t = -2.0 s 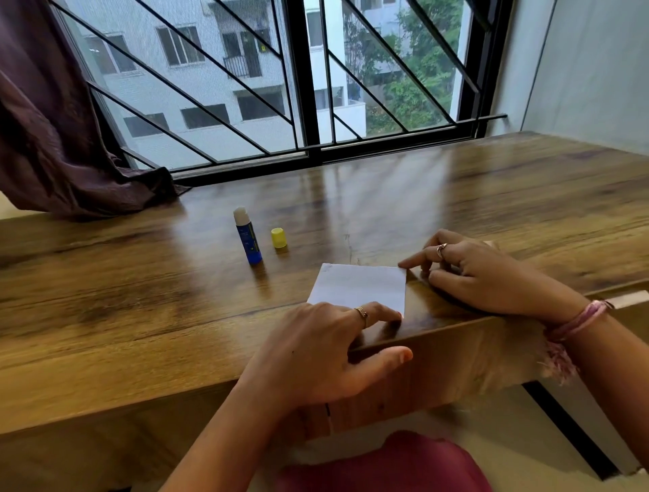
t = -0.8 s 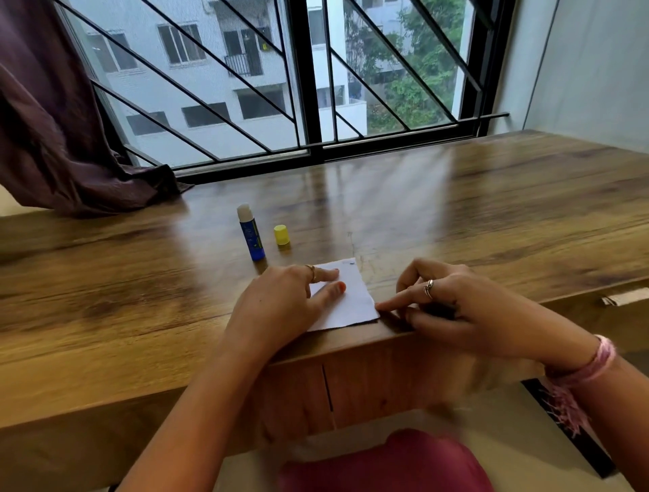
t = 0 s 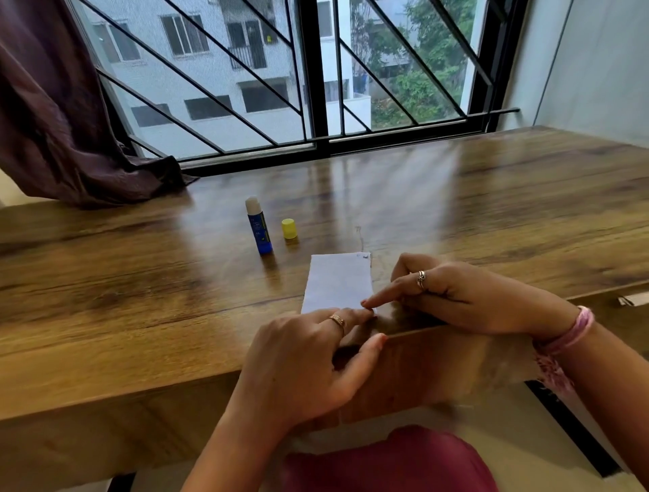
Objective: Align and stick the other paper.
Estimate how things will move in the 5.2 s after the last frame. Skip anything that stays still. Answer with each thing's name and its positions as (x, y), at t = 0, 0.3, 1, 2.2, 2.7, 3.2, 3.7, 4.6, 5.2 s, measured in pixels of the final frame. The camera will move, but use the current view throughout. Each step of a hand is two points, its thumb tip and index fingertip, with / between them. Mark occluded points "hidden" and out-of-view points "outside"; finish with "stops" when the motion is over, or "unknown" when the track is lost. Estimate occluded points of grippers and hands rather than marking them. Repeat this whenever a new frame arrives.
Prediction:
left hand: (390, 341)/(381, 319) (394, 341)/(383, 318) (393, 337)/(383, 316) (360, 301)/(360, 299) (346, 285)/(311, 258) (340, 279)/(335, 254) (357, 291)/(364, 277) (393, 339)/(391, 296) (393, 342)/(389, 294)
right hand: (400, 294)/(363, 299) (397, 296)/(361, 303) (394, 246)/(356, 254) (398, 247)/(368, 251) (405, 259)/(374, 263) (414, 292)/(383, 295) (405, 282)/(380, 279) (413, 265)/(384, 262) (413, 261)/(409, 253)

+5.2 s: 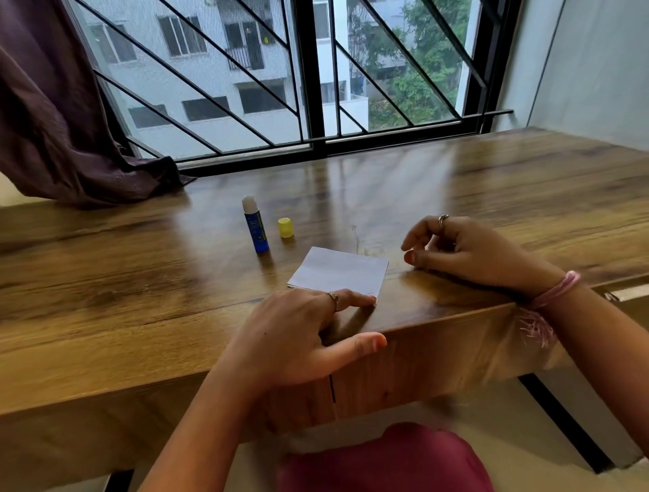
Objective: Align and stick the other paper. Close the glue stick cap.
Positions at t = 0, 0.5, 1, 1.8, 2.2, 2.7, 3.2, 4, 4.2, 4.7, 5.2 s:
white glued paper sheets: (340, 273) (339, 273) (352, 270) (362, 273) (358, 273) (357, 273) (356, 273) (359, 260) (363, 253) (366, 236) (367, 232)
left hand: (385, 336)/(382, 290) (384, 327)/(376, 297) (359, 293)/(348, 293) (388, 344)/(384, 300) (386, 338)/(386, 300) (382, 332)/(381, 302) (378, 328)/(374, 304) (343, 294)/(343, 291) (312, 273)/(303, 281) (273, 246)/(243, 230) (280, 233)/(250, 219)
right hand: (406, 259)/(403, 251) (408, 261)/(384, 260) (415, 285)/(385, 287) (406, 300)/(366, 298) (409, 267)/(378, 267) (414, 249)/(388, 239) (414, 256)/(393, 243) (361, 279)/(337, 256) (355, 272)/(342, 246) (349, 258)/(347, 222) (366, 267)/(343, 245)

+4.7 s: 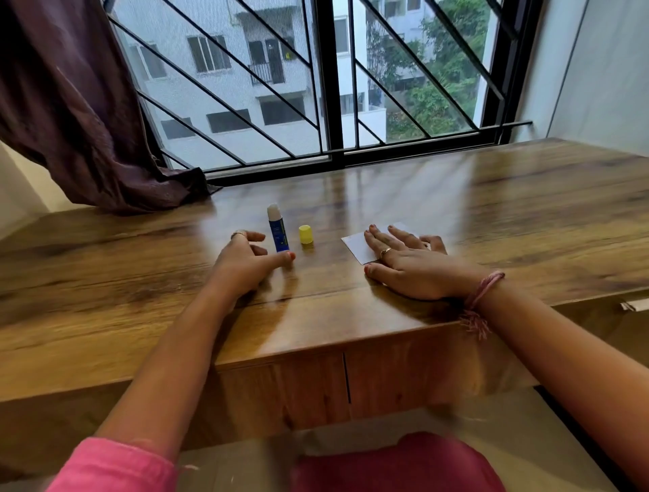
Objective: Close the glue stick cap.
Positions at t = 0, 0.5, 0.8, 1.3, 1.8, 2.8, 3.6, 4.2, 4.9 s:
blue glue stick: (278, 231) (280, 231) (283, 232) (354, 222) (351, 240) (351, 243) (353, 244) (355, 248) (353, 250)
left hand: (294, 251)/(267, 236) (301, 239)/(273, 226) (295, 234)/(282, 229) (360, 236)/(365, 226) (357, 244)/(367, 229) (352, 245)/(365, 232) (353, 247)/(367, 233) stops
right hand: (365, 264)/(364, 230) (382, 272)/(360, 250) (379, 279)/(358, 272) (373, 263)/(361, 246) (355, 273)/(354, 279) (349, 286)/(357, 283) (344, 281)/(349, 273) (343, 283)/(350, 276) (339, 284)/(362, 277)

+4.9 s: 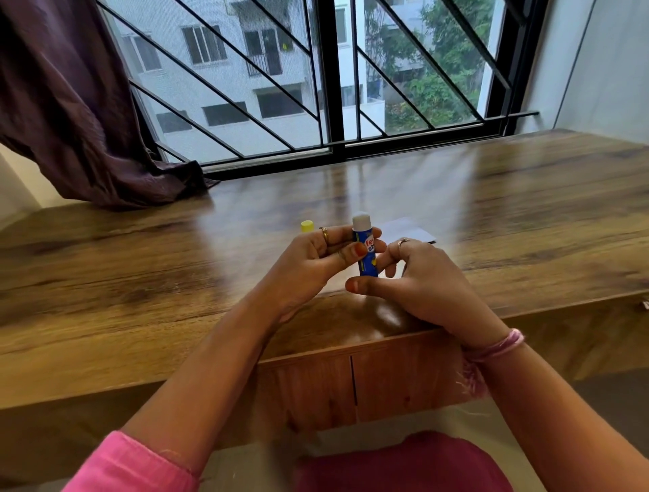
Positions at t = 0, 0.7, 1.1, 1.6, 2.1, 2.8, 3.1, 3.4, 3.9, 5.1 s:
left hand: (363, 248)/(375, 233) (361, 249)/(375, 235) (362, 250)/(376, 233) (362, 249)/(376, 234) (360, 248)/(376, 233) (361, 248)/(376, 234) (361, 250)/(378, 235) (360, 248)/(377, 234) (361, 249)/(379, 235) (301, 222)/(293, 199)
right hand: (346, 283)/(369, 276) (346, 284)/(359, 272) (343, 287)/(372, 281) (345, 286)/(368, 279) (346, 284)/(366, 277) (344, 286)/(363, 277) (348, 288)/(360, 278) (348, 288)/(361, 278) (345, 287)/(368, 280) (347, 276)/(358, 261)

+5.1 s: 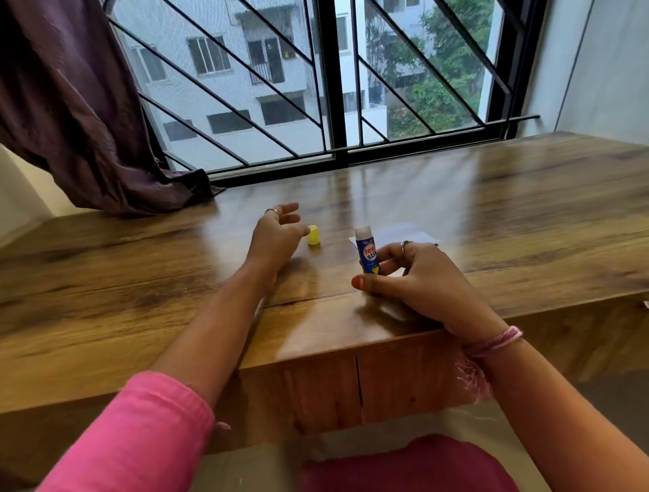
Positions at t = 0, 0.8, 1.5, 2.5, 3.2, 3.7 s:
white glued paper sheets: (394, 238) (394, 238) (394, 238) (394, 238) (390, 240) (386, 227)
blue glue stick: (367, 254) (365, 259) (363, 261) (370, 260) (327, 227) (325, 218)
yellow glue stick cap: (313, 235) (342, 226) (351, 234) (370, 234) (323, 202) (323, 195)
left hand: (306, 227)/(298, 205) (334, 218)/(340, 211) (360, 243)/(357, 222) (384, 268)/(378, 211) (334, 230)/(322, 211) (334, 239)/(323, 219)
right hand: (351, 278)/(362, 264) (351, 285)/(362, 271) (349, 287)/(361, 272) (357, 288)/(360, 265) (403, 254)/(392, 243) (390, 251)/(382, 228)

